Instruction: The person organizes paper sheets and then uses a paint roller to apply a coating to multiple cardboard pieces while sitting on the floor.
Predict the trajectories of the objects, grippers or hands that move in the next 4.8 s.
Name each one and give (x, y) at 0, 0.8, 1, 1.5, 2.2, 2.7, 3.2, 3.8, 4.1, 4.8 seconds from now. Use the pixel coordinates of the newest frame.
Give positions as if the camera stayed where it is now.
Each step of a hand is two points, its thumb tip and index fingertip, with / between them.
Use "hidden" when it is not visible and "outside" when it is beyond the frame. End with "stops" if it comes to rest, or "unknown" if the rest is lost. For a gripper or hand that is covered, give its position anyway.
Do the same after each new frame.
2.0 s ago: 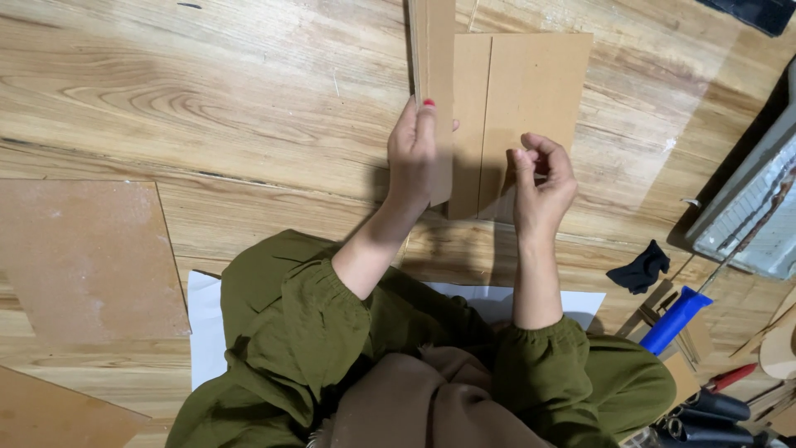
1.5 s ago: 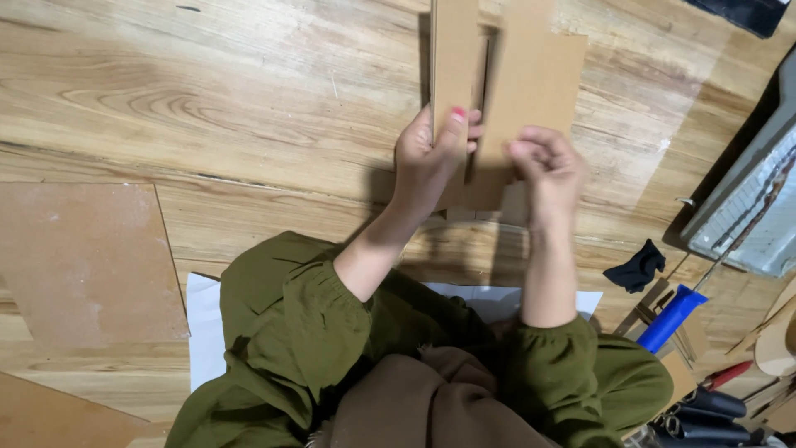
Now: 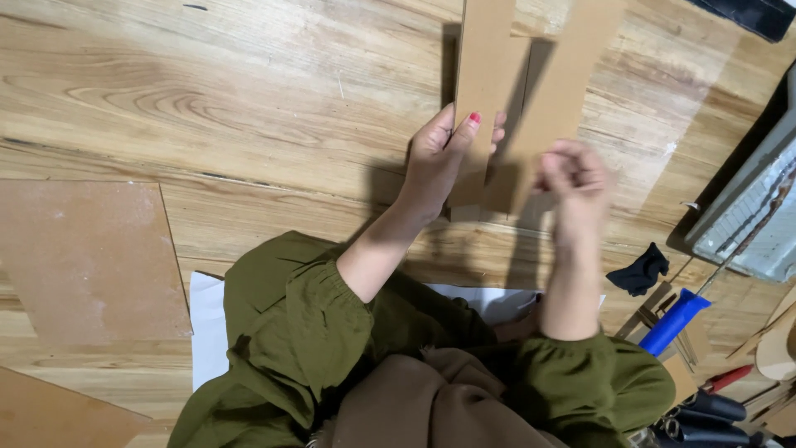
paint roller with blue handle: (709, 283) (709, 283) (709, 283) (709, 283) (709, 283) (709, 283) (709, 283) (709, 283) (709, 283) (726, 243)
cardboard strip: (560, 93) (573, 132) (615, 79) stops
cardboard strip: (480, 95) (466, 96) (476, 95) (556, 182) (700, 345) (672, 359) stops
left hand: (470, 114)/(481, 95) (453, 120)/(461, 101) (473, 113)/(472, 87) (528, 226)/(529, 189) (493, 191)/(479, 138) (491, 186)/(475, 100) (497, 178)/(471, 98) (504, 178)/(473, 102) (503, 178)/(473, 102) (498, 183)/(472, 99)
right hand: (546, 155)/(555, 146) (570, 165)/(583, 157) (565, 165)/(582, 151) (533, 252)/(551, 225) (670, 371)/(689, 361) (596, 236)/(661, 200) (532, 185)/(600, 130) (535, 187)/(600, 135) (537, 186)/(601, 133) (652, 278)/(702, 267)

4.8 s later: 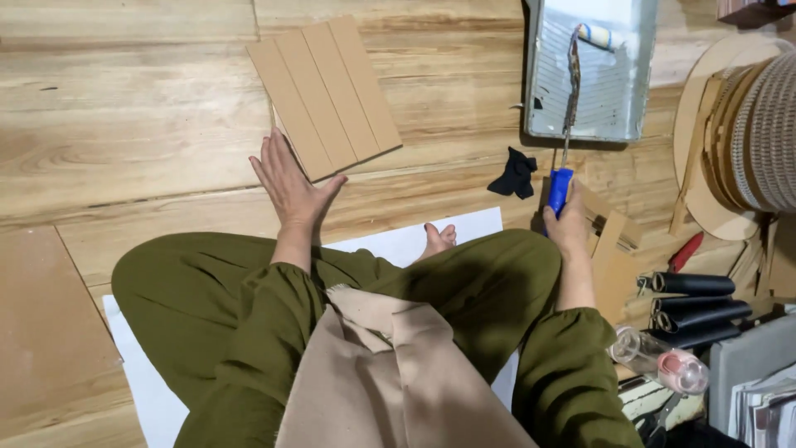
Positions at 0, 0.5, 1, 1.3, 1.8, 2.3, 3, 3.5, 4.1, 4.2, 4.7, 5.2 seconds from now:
paint roller with blue handle: (566, 149) (598, 171) (411, 230) (359, 189) (413, 235) (396, 205) (391, 200) (375, 220) (363, 215) (351, 200) (372, 239) (366, 241)
left hand: (346, 180)/(276, 128) (346, 179)/(272, 129) (308, 162)/(283, 132) (316, 164)/(291, 131) (319, 164)/(294, 132) (312, 166)/(289, 135) (317, 165)/(291, 134) (312, 166)/(289, 134) (320, 165)/(294, 135) (320, 165)/(294, 135) (286, 169)/(280, 135) (249, 164)/(224, 138)
right hand: (546, 208)/(575, 179) (598, 248)/(620, 206) (470, 324)/(462, 280) (405, 256)/(391, 219) (454, 337)/(454, 292) (444, 293)/(433, 240) (439, 279)/(426, 235) (436, 304)/(417, 254) (423, 293)/(405, 250) (410, 276)/(389, 231) (430, 321)/(414, 273) (423, 315)/(404, 275)

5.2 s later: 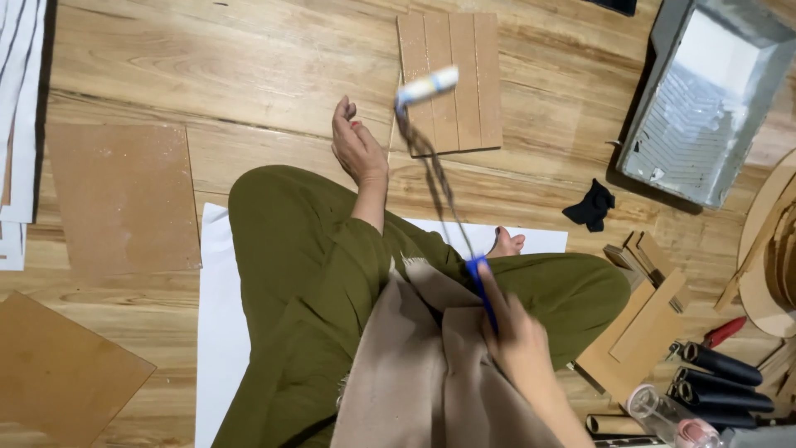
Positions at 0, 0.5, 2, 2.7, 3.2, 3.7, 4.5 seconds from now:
paint roller with blue handle: (461, 228) (460, 259) (500, 285) (507, 257) (506, 253) (492, 153) (685, 192)
left hand: (357, 129)/(343, 99) (346, 126)/(333, 97) (346, 126)/(331, 97) (346, 125)/(331, 99) (346, 127)/(331, 99) (348, 122)/(331, 100) (378, 128)/(373, 103)
right hand: (488, 314)/(486, 270) (489, 352)/(493, 307) (528, 388)/(543, 340) (532, 357)/(538, 298) (532, 353)/(537, 294) (507, 240)/(512, 190) (652, 269)/(692, 240)

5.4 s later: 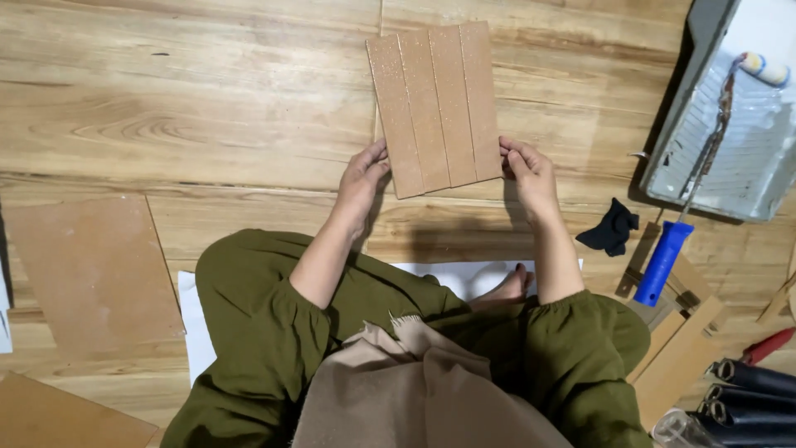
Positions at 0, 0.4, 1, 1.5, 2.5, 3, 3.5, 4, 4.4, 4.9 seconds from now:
paint roller with blue handle: (688, 205) (688, 205) (688, 205) (688, 205) (688, 205) (688, 205) (688, 205) (688, 205) (688, 205) (673, 197)
cardboard strip: (396, 117) (397, 110) (397, 113) (394, 123) (235, 103) (245, 114) (244, 108) (146, 60) (83, 54) (83, 54)
cardboard strip: (424, 111) (426, 108) (427, 113) (425, 122) (275, 97) (280, 114) (275, 111) (193, 59) (124, 41) (124, 41)
cardboard strip: (453, 106) (453, 103) (456, 111) (454, 121) (310, 96) (311, 116) (303, 115) (232, 59) (162, 43) (162, 43)
cardboard strip: (481, 101) (481, 102) (485, 112) (483, 120) (346, 91) (346, 116) (336, 117) (279, 58) (195, 39) (195, 39)
left hand: (387, 167)/(386, 141) (393, 170)/(387, 143) (377, 155)/(380, 145) (372, 154)/(375, 144) (224, 131)/(225, 115) (226, 140)/(229, 123) (222, 135)/(225, 118) (132, 104)/(135, 81) (59, 96)/(27, 63) (413, 189)/(387, 137)
right hand: (514, 154)/(503, 139) (511, 157)/(503, 147) (514, 156)/(503, 156) (515, 156)/(501, 154) (390, 143)/(375, 130) (365, 170)/(365, 159) (347, 184)/(348, 173) (307, 116)/(297, 114) (305, 126)/(295, 117) (680, 171)/(707, 173)

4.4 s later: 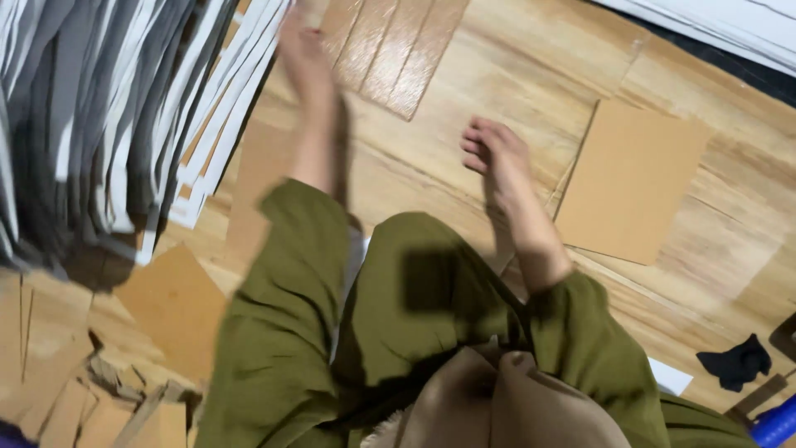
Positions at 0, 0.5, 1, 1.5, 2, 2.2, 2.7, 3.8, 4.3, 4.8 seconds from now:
paint roller with blue handle: (777, 426) outside outside outside outside outside (742, 369) (681, 272) (668, 305) (618, 341)
left hand: (307, 35)/(300, 4) (548, 225)/(547, 170) (558, 241)/(568, 193) (562, 239)/(573, 190) (561, 232)/(573, 186) (563, 234)/(573, 189) (559, 232)/(569, 194) (560, 232)/(567, 197) (558, 231)/(565, 196) (557, 227)/(560, 194)
right hand: (483, 132)/(475, 121) outside outside outside outside outside outside (657, 351)/(688, 310) (654, 397)/(681, 353) (626, 447)/(640, 399)

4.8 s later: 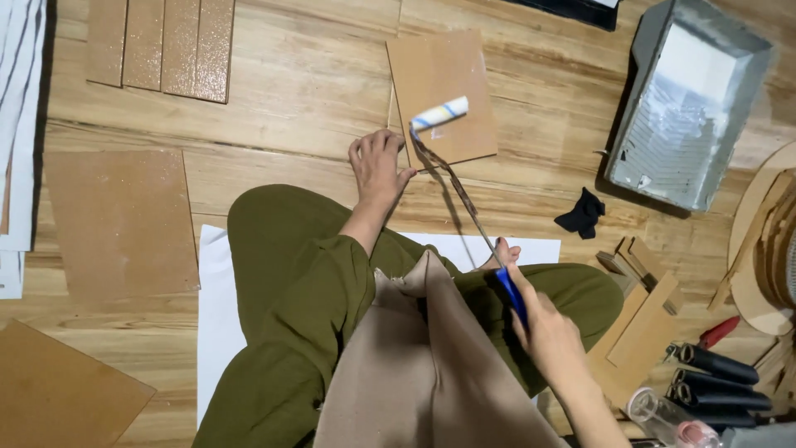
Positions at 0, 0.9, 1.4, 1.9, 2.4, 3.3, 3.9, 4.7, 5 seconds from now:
paint roller with blue handle: (485, 236) (467, 191) (485, 257) (524, 266) (516, 266) (531, 277) (645, 205) (642, 212) (642, 212)
left hand: (412, 172)/(402, 143) (372, 153)/(363, 132) (358, 146)/(349, 122) (368, 146)/(363, 124) (420, 181)/(406, 144) (418, 180)/(404, 142) (426, 157)/(411, 143) (430, 158)/(401, 148) (399, 144)/(400, 138)
right hand: (520, 312)/(514, 270) (487, 265)/(487, 221) (507, 338)/(512, 293) (541, 348)/(550, 295) (531, 347)/(535, 296) (547, 358)/(557, 304) (618, 246)/(640, 237) (497, 151)/(491, 150) (521, 150)/(508, 149)

